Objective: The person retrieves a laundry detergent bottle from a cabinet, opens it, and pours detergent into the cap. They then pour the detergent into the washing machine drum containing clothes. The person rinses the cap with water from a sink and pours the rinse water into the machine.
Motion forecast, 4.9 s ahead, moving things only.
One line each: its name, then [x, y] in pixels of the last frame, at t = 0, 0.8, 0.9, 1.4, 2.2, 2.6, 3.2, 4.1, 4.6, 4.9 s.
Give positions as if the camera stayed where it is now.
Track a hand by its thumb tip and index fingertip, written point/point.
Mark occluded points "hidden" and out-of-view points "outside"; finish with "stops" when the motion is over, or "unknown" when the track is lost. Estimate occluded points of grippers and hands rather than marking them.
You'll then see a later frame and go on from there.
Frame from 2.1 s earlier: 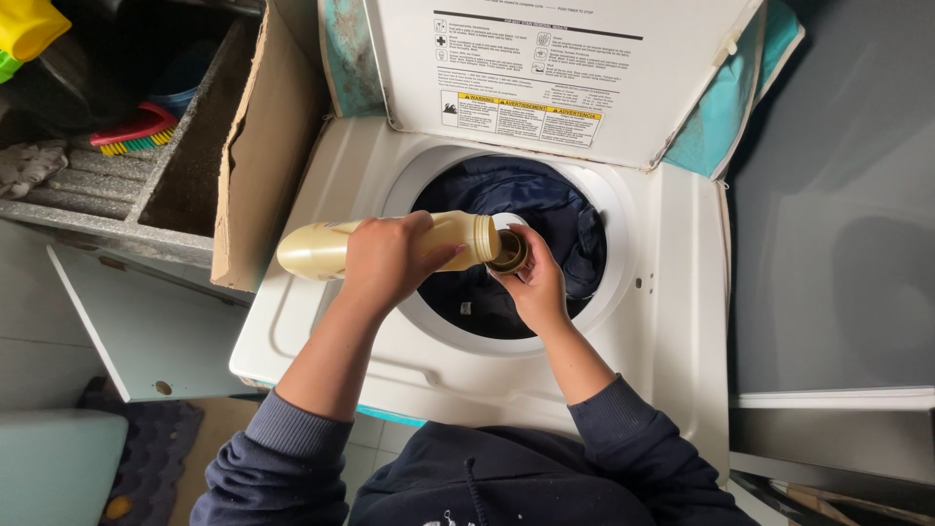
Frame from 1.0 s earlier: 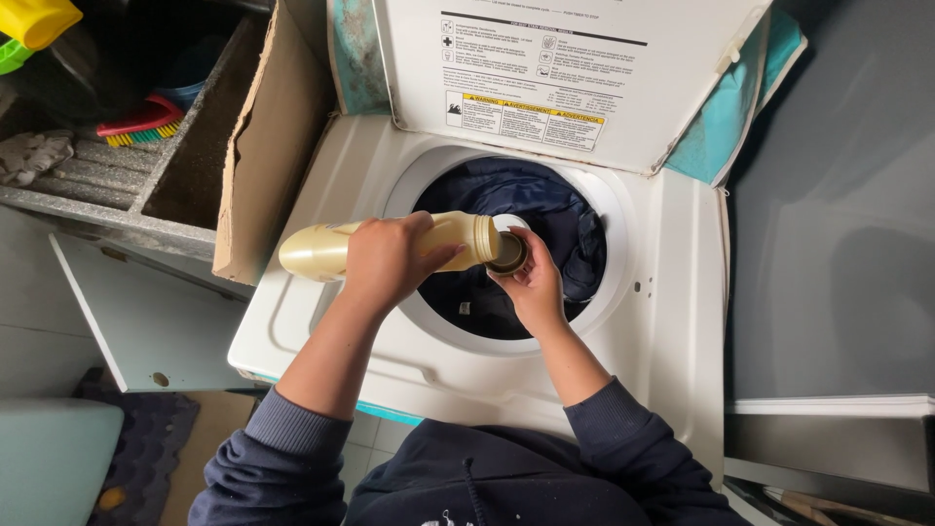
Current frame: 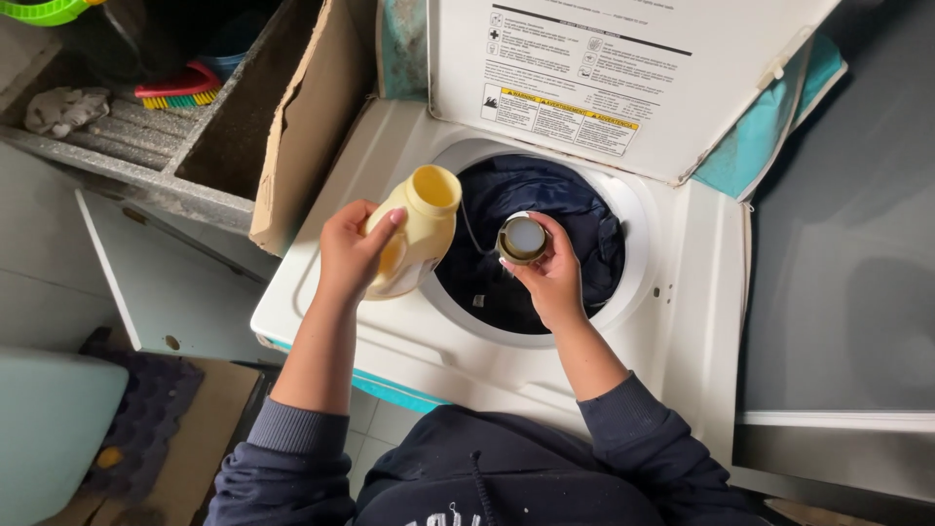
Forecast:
pale yellow detergent bottle: [411, 234] [378, 253] [375, 253] [375, 253] [374, 250] [374, 245] [386, 238] [396, 236] stops
gold detergent measuring cap: [523, 240] [529, 249] [522, 247] [488, 222] [547, 179] [600, 207] [601, 275] [483, 206] [545, 171] [538, 209]
left hand: [400, 211]/[388, 220] [341, 231]/[346, 247] [336, 229]/[342, 246] [338, 240]/[344, 252] [332, 234]/[342, 248] [333, 227]/[342, 244] [345, 212]/[355, 231] [365, 211]/[369, 228] stops
right hand: [503, 260]/[536, 215] [509, 269]/[540, 224] [504, 266]/[531, 222] [480, 243]/[494, 200] [534, 196]/[555, 162] [585, 219]/[610, 191] [592, 295]/[607, 258] [496, 221]/[483, 188] [555, 166]/[547, 153] [594, 204]/[595, 206]

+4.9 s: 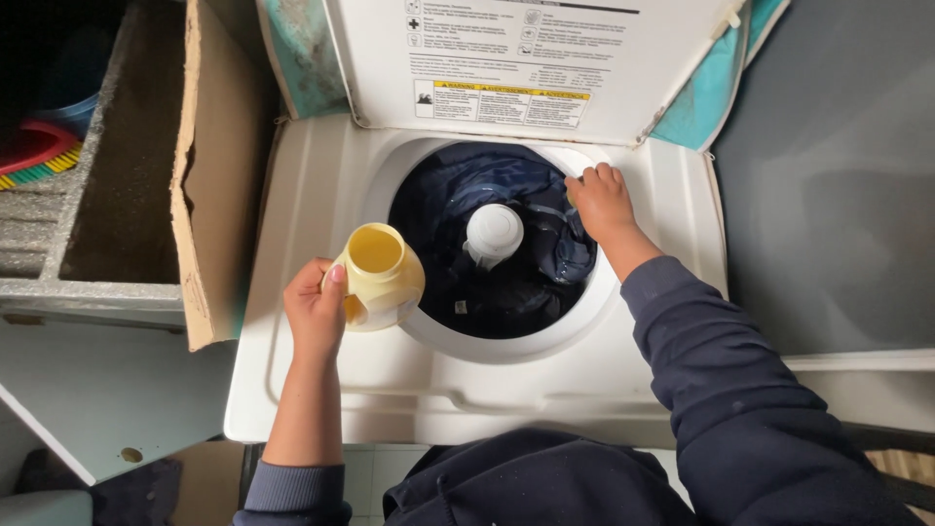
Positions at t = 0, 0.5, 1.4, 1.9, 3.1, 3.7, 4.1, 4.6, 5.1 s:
gold detergent measuring cap: [518, 203] [522, 274] [439, 198] [446, 210] [447, 181] [444, 155] [441, 157] [438, 140] [441, 147]
right hand: [572, 182]/[574, 185] [519, 266]/[508, 265] [456, 206]/[444, 190] [453, 224]/[443, 193] [453, 194]/[443, 161] [450, 171]/[459, 131] [448, 171]/[444, 124] [439, 153]/[454, 92] [440, 147]/[434, 123]

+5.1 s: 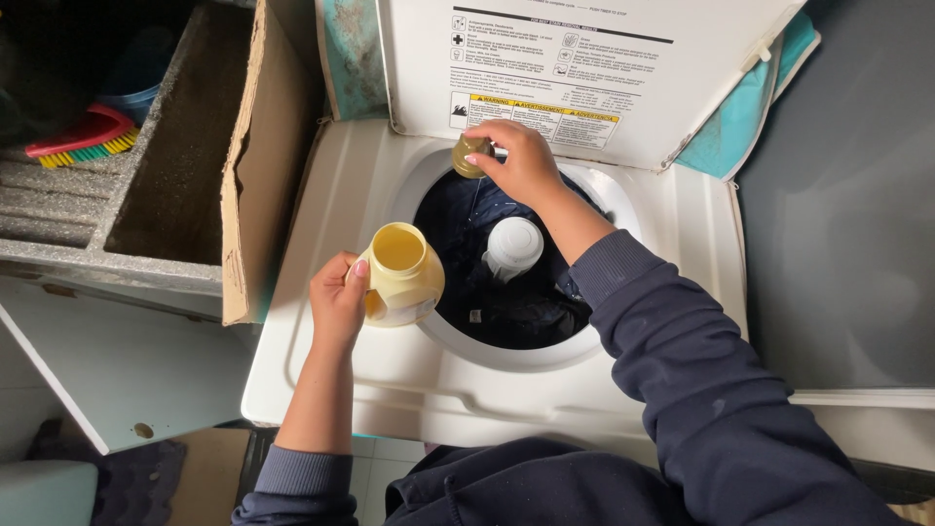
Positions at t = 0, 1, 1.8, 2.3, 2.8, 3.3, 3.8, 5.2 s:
pale yellow detergent bottle: [400, 278] [400, 277] [399, 277] [396, 278] [388, 278] [375, 288] [362, 316] [367, 335]
gold detergent measuring cap: [470, 155] [477, 149] [512, 123] [576, 128] [606, 180] [593, 233] [534, 257] [545, 224]
left hand: [362, 258]/[368, 277] [360, 257]/[367, 277] [361, 263]/[362, 284] [356, 259]/[363, 280] [345, 256]/[356, 276] [323, 268]/[337, 289] [308, 307]/[324, 324] [358, 399]/[342, 408]
right hand: [469, 155]/[466, 132] [477, 148]/[477, 127] [512, 133]/[517, 95] [574, 133]/[583, 103] [602, 183]/[615, 163] [592, 235]/[605, 205] [536, 257]/[544, 218] [562, 228]/[545, 232]

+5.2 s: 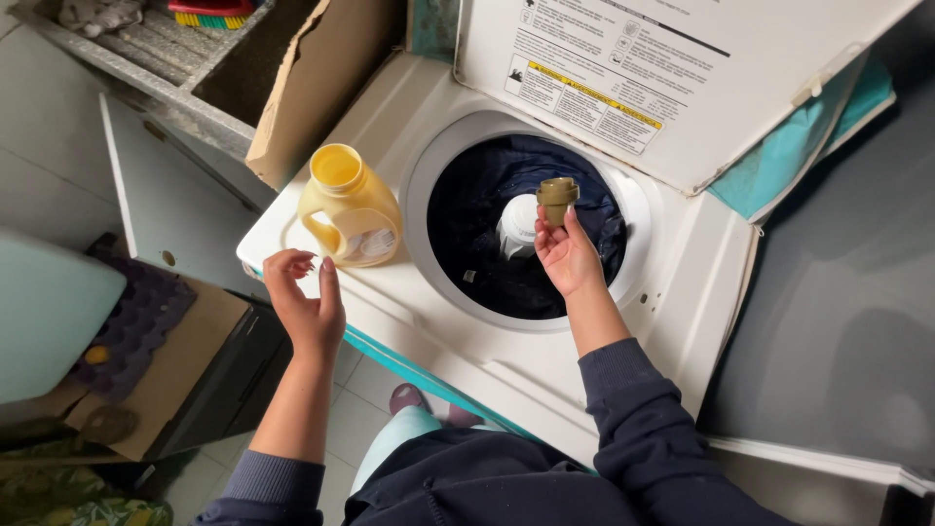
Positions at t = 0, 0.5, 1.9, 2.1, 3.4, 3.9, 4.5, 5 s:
gold detergent measuring cap: [557, 199] [504, 174] [147, 63] [166, 36] outside outside [296, 27] outside
left hand: [323, 258]/[307, 258] [327, 263]/[312, 257] [76, 96]/[45, 44] [121, 71]/outside outside outside [289, 43]/[278, 22] outside
right hand: [569, 206]/[555, 208] [508, 201]/[507, 176] [171, 74]/[150, 84] [186, 43]/[165, 54] outside outside [315, 11]/outside outside

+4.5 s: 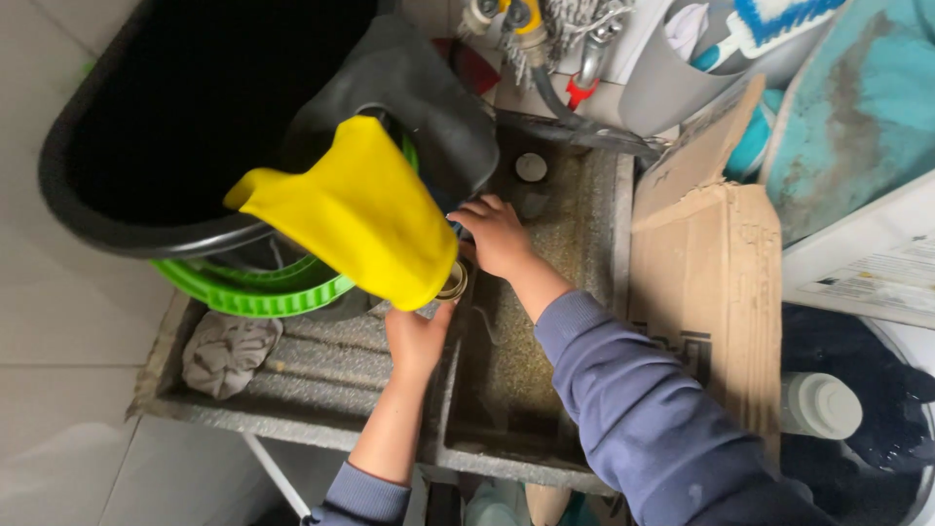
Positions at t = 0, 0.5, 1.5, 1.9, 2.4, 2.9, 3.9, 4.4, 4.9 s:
gold detergent measuring cap: [451, 281] [437, 296] [414, 287] [411, 286] [396, 288] [398, 302] [492, 295] [515, 286] [520, 292]
blue plastic bowl: [459, 228] [464, 201] [416, 199] [432, 234] [472, 254] [477, 256] [577, 241] [587, 235] [594, 232]
left hand: [450, 304]/[426, 282] [436, 303]/[407, 269] [405, 298]/[384, 285] [400, 294]/[371, 275] [389, 297]/[353, 276] [397, 312]/[361, 292] [503, 317]/[472, 281] [528, 310]/[496, 271] [527, 309]/[498, 273]
right hand: [459, 247]/[451, 218] [437, 236]/[436, 225] [426, 224]/[429, 236] [450, 242]/[451, 237] [502, 294]/[506, 283] [493, 310]/[515, 257] [632, 267]/[627, 234] [646, 257]/[641, 217] [653, 251]/[647, 214]

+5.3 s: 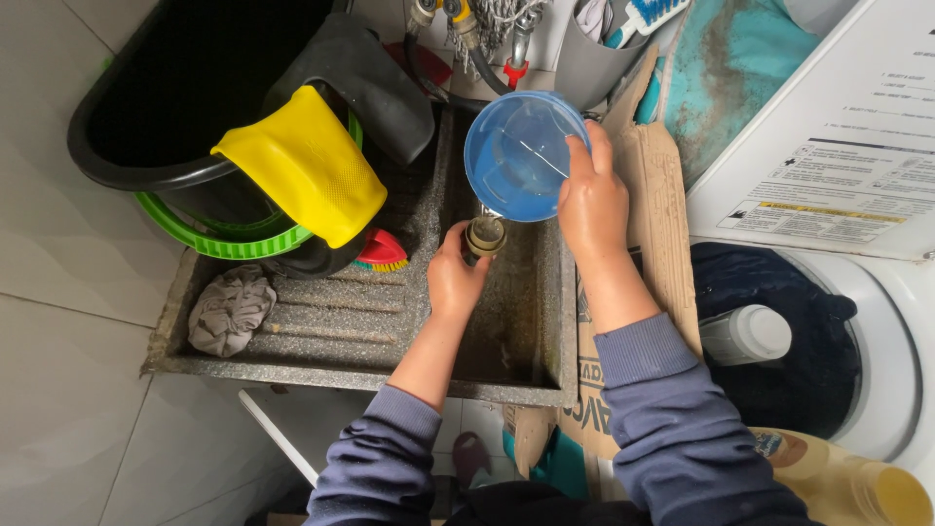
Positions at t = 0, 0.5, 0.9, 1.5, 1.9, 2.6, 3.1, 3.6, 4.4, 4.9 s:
gold detergent measuring cap: [484, 237] [463, 243] [460, 254] [536, 253] [710, 252] [930, 309] outside outside outside outside
blue plastic bowl: [526, 156] [521, 186] [502, 267] [510, 300] stops
left hand: [494, 256]/[465, 224] [477, 263]/[447, 231] [474, 273]/[444, 238] [542, 279]/[519, 233] [703, 285]/[698, 230] [928, 348]/[924, 281] outside outside outside outside
right hand: [578, 177]/[571, 145] [560, 209]/[557, 186] [529, 275]/[531, 258] [633, 202]/[625, 181] outside/[934, 179] outside outside outside outside outside

